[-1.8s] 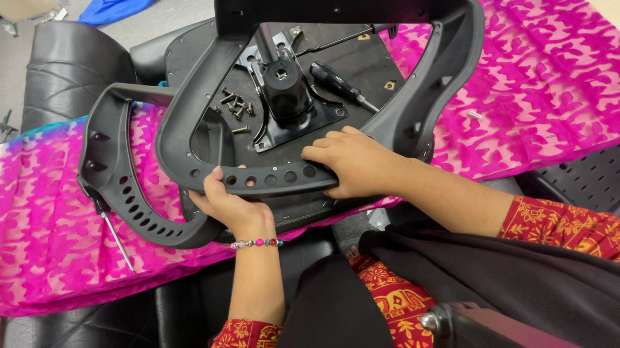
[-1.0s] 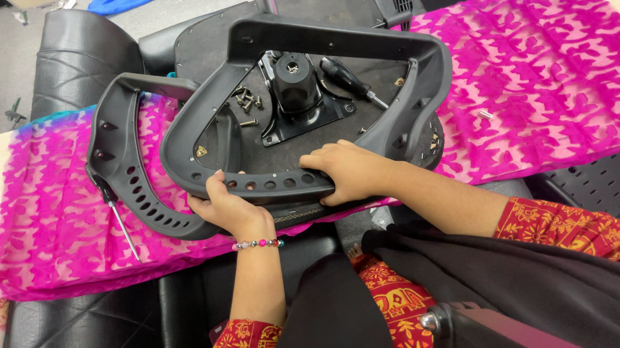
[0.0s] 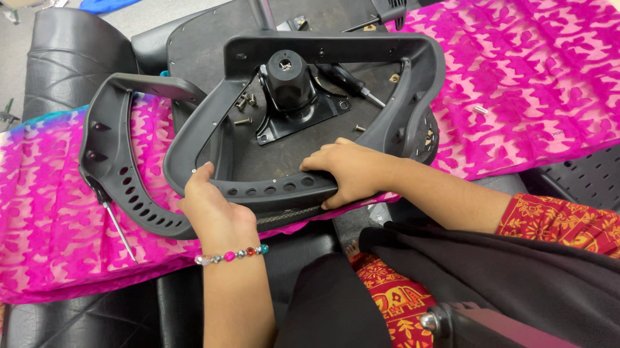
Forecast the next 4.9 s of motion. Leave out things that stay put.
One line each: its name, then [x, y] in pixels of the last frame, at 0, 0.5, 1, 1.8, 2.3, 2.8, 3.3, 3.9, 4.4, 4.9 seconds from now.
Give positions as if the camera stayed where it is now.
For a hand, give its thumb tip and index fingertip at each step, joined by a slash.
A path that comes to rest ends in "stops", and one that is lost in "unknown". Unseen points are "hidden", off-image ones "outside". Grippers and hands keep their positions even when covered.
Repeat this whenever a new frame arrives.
black plastic loop armrest: [304, 118] [306, 117] [313, 127] [313, 127] [313, 127] [313, 127] [312, 125] [314, 128] [311, 130] [308, 127]
large black-handled screwdriver: [353, 84] [353, 84] [353, 84] [343, 78] [342, 81] [346, 89] [342, 95] [334, 93] [313, 102] [335, 98]
left hand: [206, 165]/[196, 176] [219, 138]/[146, 152] [284, 133]/[275, 152] [310, 156]/[290, 153] [315, 160]/[296, 158] [351, 182]/[329, 171] [350, 185]/[328, 178] [350, 187]/[327, 181] [350, 183]/[327, 180] [343, 175]/[322, 176]
right hand: [329, 210]/[304, 174] [318, 207]/[307, 174] [346, 135]/[348, 107] [354, 104]/[360, 84] [364, 94]/[362, 82] [350, 100]/[359, 91] [339, 88]/[348, 76] [334, 84]/[337, 85] [323, 96]/[322, 103] [345, 93]/[344, 87]

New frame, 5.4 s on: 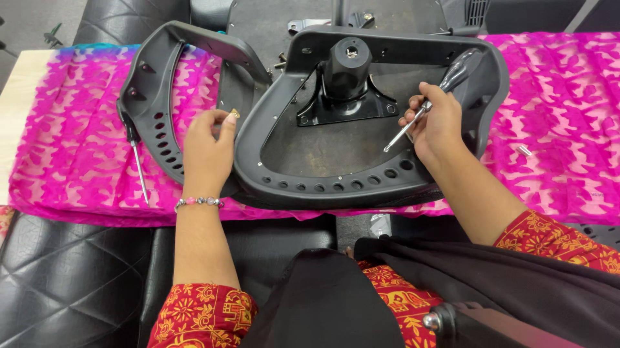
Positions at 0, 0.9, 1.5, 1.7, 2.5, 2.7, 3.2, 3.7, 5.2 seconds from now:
black plastic loop armrest: [194, 104] [188, 108] [175, 109] [177, 107] [153, 127] [144, 131] [136, 141] [137, 141] [144, 140]
large black-handled screwdriver: [434, 100] [418, 101] [412, 103] [410, 103] [404, 105] stops
left hand: [233, 117]/[226, 115] [224, 151]/[205, 151] [197, 158]/[183, 158] [222, 111]/[198, 103] [228, 128]/[216, 124] [216, 144]/[203, 137] [204, 165]/[196, 156] [217, 159]/[197, 161] [209, 157]/[194, 160]
right hand: [424, 86]/[427, 93] [401, 95]/[405, 100] [395, 100]/[402, 104] [391, 100]/[399, 104] [387, 104]/[394, 107] stops

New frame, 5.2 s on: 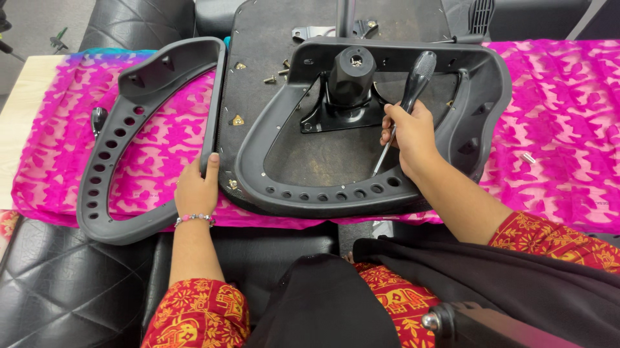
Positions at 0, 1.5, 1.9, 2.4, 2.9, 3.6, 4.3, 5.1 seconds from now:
black plastic loop armrest: [375, 126] [379, 124] [384, 111] [384, 105] [394, 104] [395, 108] [399, 109] [401, 101]
large black-handled screwdriver: [406, 108] [417, 92] [426, 74] [409, 50] [438, 84] [362, 106] [304, 59] [292, 59]
left hand: [217, 156]/[202, 159] [270, 123]/[264, 113] [269, 120]/[267, 114] [267, 131]/[264, 127] [278, 147]/[273, 140] [290, 164]/[278, 154] [306, 115]/[308, 116] [308, 128]/[308, 123]
right hand: [388, 107]/[394, 110] [403, 89]/[408, 92] [434, 55]/[427, 60] [420, 33]/[415, 40] [442, 73]/[435, 78] [338, 111]/[339, 96] [298, 75]/[306, 61] [287, 73]/[290, 64]

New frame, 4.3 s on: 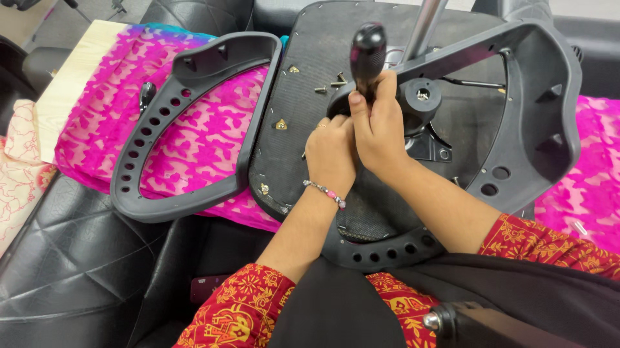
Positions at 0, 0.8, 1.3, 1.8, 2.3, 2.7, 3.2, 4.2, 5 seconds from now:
large black-handled screwdriver: [366, 77] [354, 76] [353, 70] [343, 74] [339, 77] [356, 69] [360, 69] [348, 79] [342, 84]
left hand: [354, 130]/[355, 131] [353, 144]/[354, 138] [347, 134]/[347, 135] [342, 131]/[339, 127] [340, 131]/[338, 129] [340, 136]/[339, 123] [339, 137]/[337, 124] [336, 138]/[334, 126] [334, 140]/[331, 134]
right hand: [357, 92]/[367, 79] [347, 89]/[351, 80] [348, 84]/[347, 76] [338, 93]/[343, 69] [332, 97]/[340, 75] [355, 80]/[351, 76] [359, 77]/[349, 51] [349, 96]/[356, 79] [333, 101]/[335, 87]

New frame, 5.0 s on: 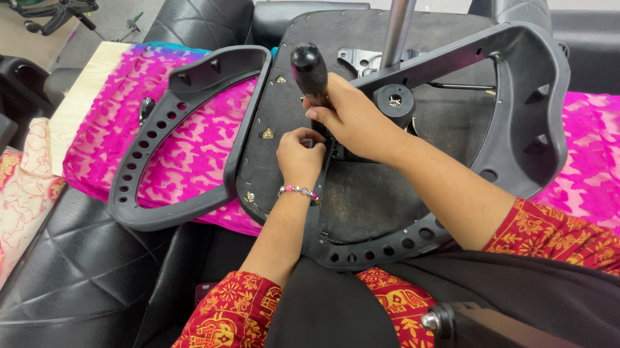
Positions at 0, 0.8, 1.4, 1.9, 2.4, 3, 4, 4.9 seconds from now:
large black-handled screwdriver: [315, 92] [404, 97] [402, 92] [353, 86] [321, 81] [317, 79] [320, 80] [314, 79]
left hand: [320, 146]/[317, 140] [325, 137]/[329, 128] [325, 136]/[328, 127] [325, 138]/[328, 130] [324, 141]/[327, 133] [324, 140]/[325, 132] [326, 141]/[325, 131] [328, 138]/[322, 124]
right hand: [307, 109]/[309, 95] [380, 108]/[388, 91] [376, 105]/[384, 90] [336, 104]/[354, 73] [310, 104]/[326, 84] [307, 105]/[324, 80] [310, 104]/[320, 84] [322, 86]/[303, 93]

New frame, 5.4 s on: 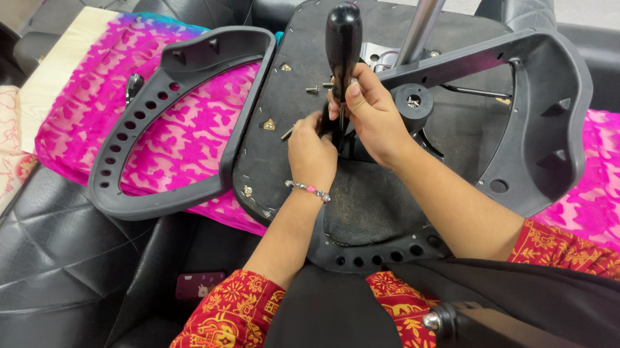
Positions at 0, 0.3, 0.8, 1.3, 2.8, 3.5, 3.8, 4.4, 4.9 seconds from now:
large black-handled screwdriver: [342, 70] [337, 68] [338, 72] [334, 80] [337, 76] [332, 79] [326, 78] [340, 72] [342, 70]
left hand: [328, 132]/[321, 111] [336, 126]/[322, 109] [332, 118]/[331, 119] [331, 117]/[327, 119] [338, 115]/[330, 118] [338, 117]/[328, 119] [336, 125]/[331, 114] [339, 126]/[330, 116] [337, 123]/[328, 121]
right hand: [351, 82]/[335, 81] [349, 81]/[328, 86] [352, 77]/[324, 86] [337, 92]/[336, 79] [352, 78]/[326, 86] [345, 82]/[324, 88] [344, 91]/[316, 101] [355, 66]/[324, 84] [353, 74]/[331, 83]

